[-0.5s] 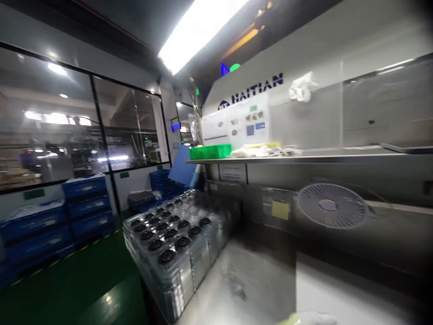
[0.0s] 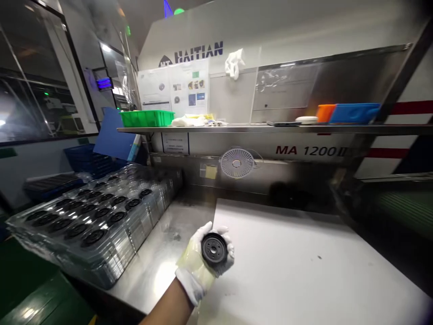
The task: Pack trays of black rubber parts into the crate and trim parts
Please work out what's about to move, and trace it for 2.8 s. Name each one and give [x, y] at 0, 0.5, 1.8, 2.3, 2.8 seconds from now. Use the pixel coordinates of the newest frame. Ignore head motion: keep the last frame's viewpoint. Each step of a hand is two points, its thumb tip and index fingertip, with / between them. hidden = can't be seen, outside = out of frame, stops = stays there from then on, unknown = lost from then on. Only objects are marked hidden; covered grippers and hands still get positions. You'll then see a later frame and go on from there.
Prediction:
black round rubber part: [214, 248] [217, 315] [250, 289] [251, 289] [246, 287]
small metal trimming knife: hidden [320, 281] [261, 312] [267, 305] [274, 308]
left hand: [213, 222]/[223, 228] [217, 275]/[224, 274] [245, 257]/[250, 258] [247, 259]/[250, 258] [245, 261]/[246, 258]

